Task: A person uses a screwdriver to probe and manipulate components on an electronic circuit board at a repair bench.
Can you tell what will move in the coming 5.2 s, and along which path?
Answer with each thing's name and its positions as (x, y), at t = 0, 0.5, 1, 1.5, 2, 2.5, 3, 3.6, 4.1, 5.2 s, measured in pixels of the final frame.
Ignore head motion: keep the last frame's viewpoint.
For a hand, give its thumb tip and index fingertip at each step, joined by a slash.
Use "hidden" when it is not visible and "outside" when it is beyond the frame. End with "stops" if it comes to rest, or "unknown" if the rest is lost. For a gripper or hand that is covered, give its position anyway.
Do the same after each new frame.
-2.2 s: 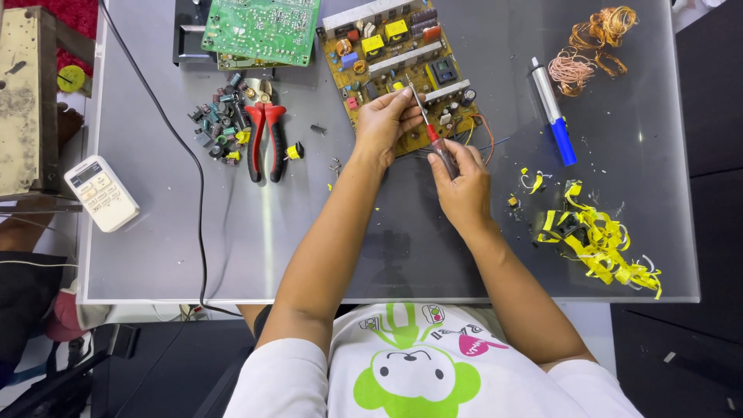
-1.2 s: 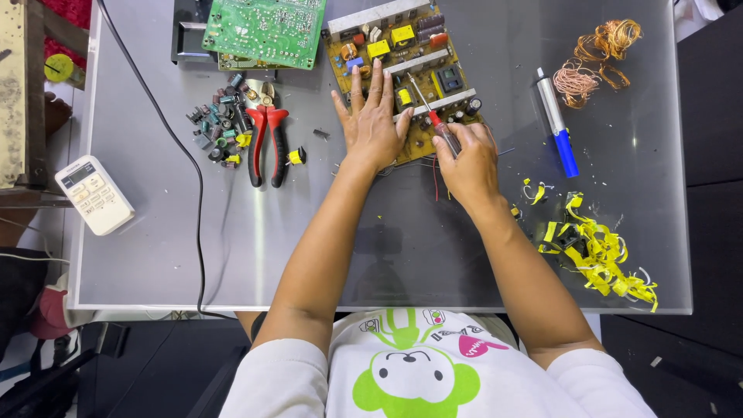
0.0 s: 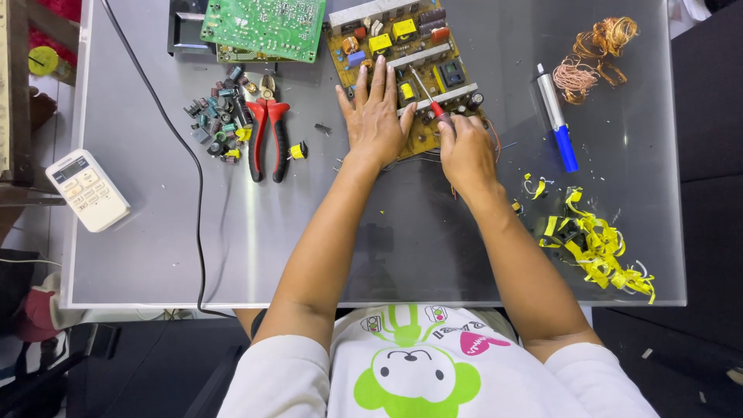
left hand: (415, 102)/(390, 65) (415, 103)/(392, 67) (415, 108)/(412, 81) (427, 124)/(435, 101) (431, 117)/(438, 95) (424, 117)/(439, 87) (424, 116)/(437, 81) (434, 118)/(433, 82) stops
right hand: (444, 123)/(448, 122) (441, 121)/(435, 135) (439, 127)/(448, 123) (439, 118)/(451, 108) (449, 133)/(438, 140) (446, 133)/(435, 147) (449, 136)/(438, 149) (454, 136)/(449, 135) (447, 141)/(448, 136) (446, 148)/(438, 152)

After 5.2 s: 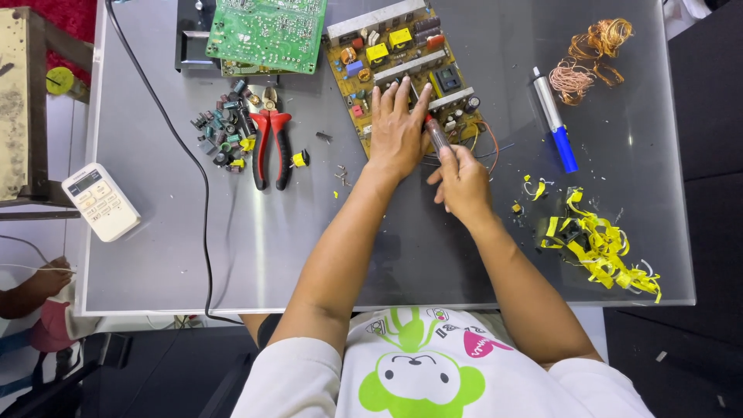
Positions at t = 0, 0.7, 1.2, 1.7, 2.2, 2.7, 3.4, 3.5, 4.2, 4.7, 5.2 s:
right hand: (445, 151)/(438, 155) (443, 146)/(458, 135) (439, 149)/(455, 132) (441, 149)/(456, 135) (449, 141)/(448, 137) (452, 139)/(451, 134) (437, 151)/(449, 126) (434, 146)/(446, 128) (437, 145)/(433, 154) (440, 154)/(453, 131) (434, 161)/(450, 132)

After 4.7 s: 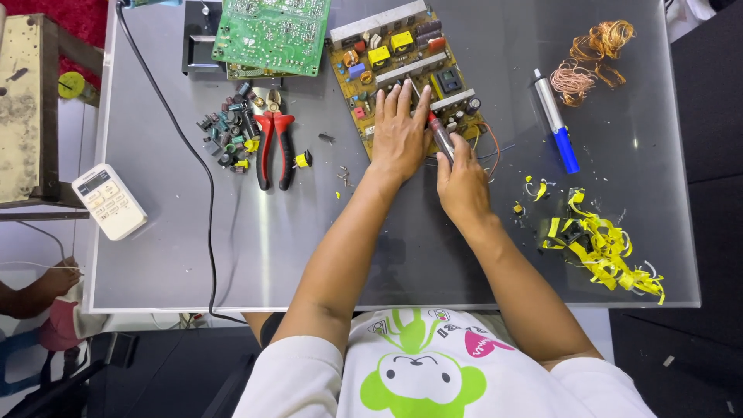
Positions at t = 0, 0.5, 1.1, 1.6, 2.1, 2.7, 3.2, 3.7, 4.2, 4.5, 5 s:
red-collared screwdriver with clear handle: (434, 122) (432, 120) (429, 124) (432, 118) (431, 120) (430, 120) (429, 120) (433, 117) (427, 119) (434, 137) (440, 157)
left hand: (431, 133)/(427, 87) (431, 130)/(423, 89) (424, 133)/(422, 87) (429, 132)/(420, 87) (426, 132)/(419, 88) (424, 133)/(417, 89) (423, 133)/(417, 89) (426, 132)/(419, 89) (342, 149)/(342, 148) (342, 177)/(339, 173) (348, 176)/(344, 174)
right hand: (440, 154)/(453, 131) (434, 161)/(450, 132) (430, 163)/(442, 134) (453, 132)/(443, 137) (436, 142)/(443, 131) (445, 134)/(441, 137) (432, 144)/(439, 134) (451, 132)/(434, 138) (436, 152)/(442, 135) (446, 173)/(453, 151) (452, 193)/(459, 172)

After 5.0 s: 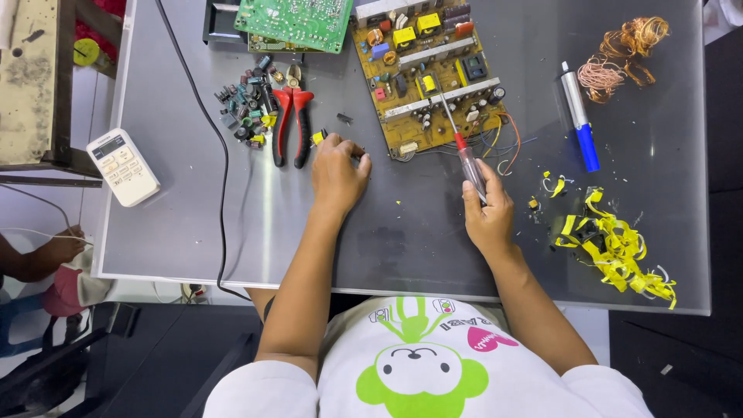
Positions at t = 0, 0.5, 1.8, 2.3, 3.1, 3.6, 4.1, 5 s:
red-collared screwdriver with clear handle: (461, 144) (462, 146) (449, 156) (446, 156) (472, 132) (476, 126) (475, 112) (471, 102)
left hand: (365, 159)/(361, 157) (395, 111)/(393, 107) (402, 113)/(410, 111) (406, 106)/(414, 108) (458, 69)/(447, 61) (448, 73)/(447, 66) (444, 72)/(443, 63) (434, 77)/(438, 68)
right hand: (470, 182)/(479, 161) (484, 181)/(479, 162) (473, 188)/(471, 167) (463, 190)/(467, 167) (472, 177)/(487, 152) (477, 170)/(490, 146) (476, 152)/(487, 132) (473, 139)/(483, 122)

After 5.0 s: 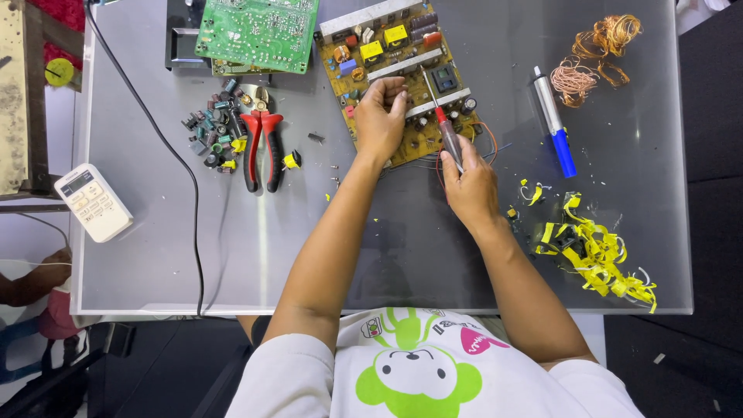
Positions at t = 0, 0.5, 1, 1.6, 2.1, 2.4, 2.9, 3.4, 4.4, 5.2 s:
left hand: (402, 94)/(406, 84) (405, 95)/(407, 85) (406, 96)/(408, 85) (422, 116)/(429, 94) (427, 127)/(433, 98) (433, 132)/(435, 99) (437, 132)/(442, 100) (437, 117)/(448, 98) (443, 113)/(449, 93) (441, 111)/(448, 89)
right hand: (446, 154)/(456, 135) (446, 154)/(455, 135) (446, 154)/(456, 135) (444, 152)/(460, 131) (448, 142)/(461, 136) (457, 137)/(449, 141) (454, 130)/(442, 140) (454, 142)/(457, 138) (470, 132)/(456, 140) (455, 145)/(465, 138)

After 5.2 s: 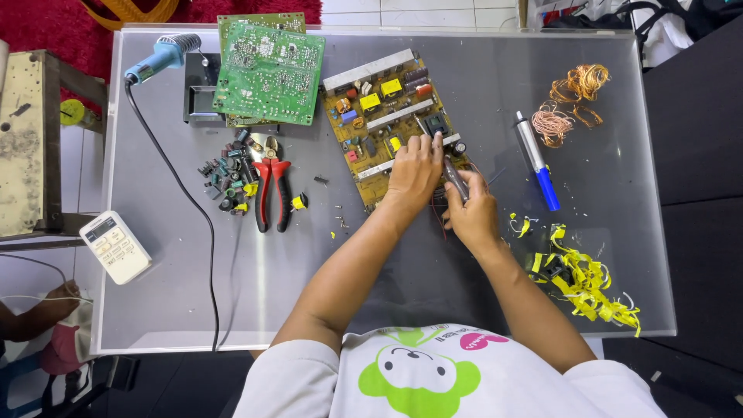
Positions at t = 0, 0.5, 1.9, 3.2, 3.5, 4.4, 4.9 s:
right hand: (448, 185)/(456, 178) (456, 180)/(454, 179) (467, 178)/(456, 180) (464, 181)/(452, 179) (456, 185)/(456, 181) (450, 188)/(456, 182) (454, 182)/(457, 180)

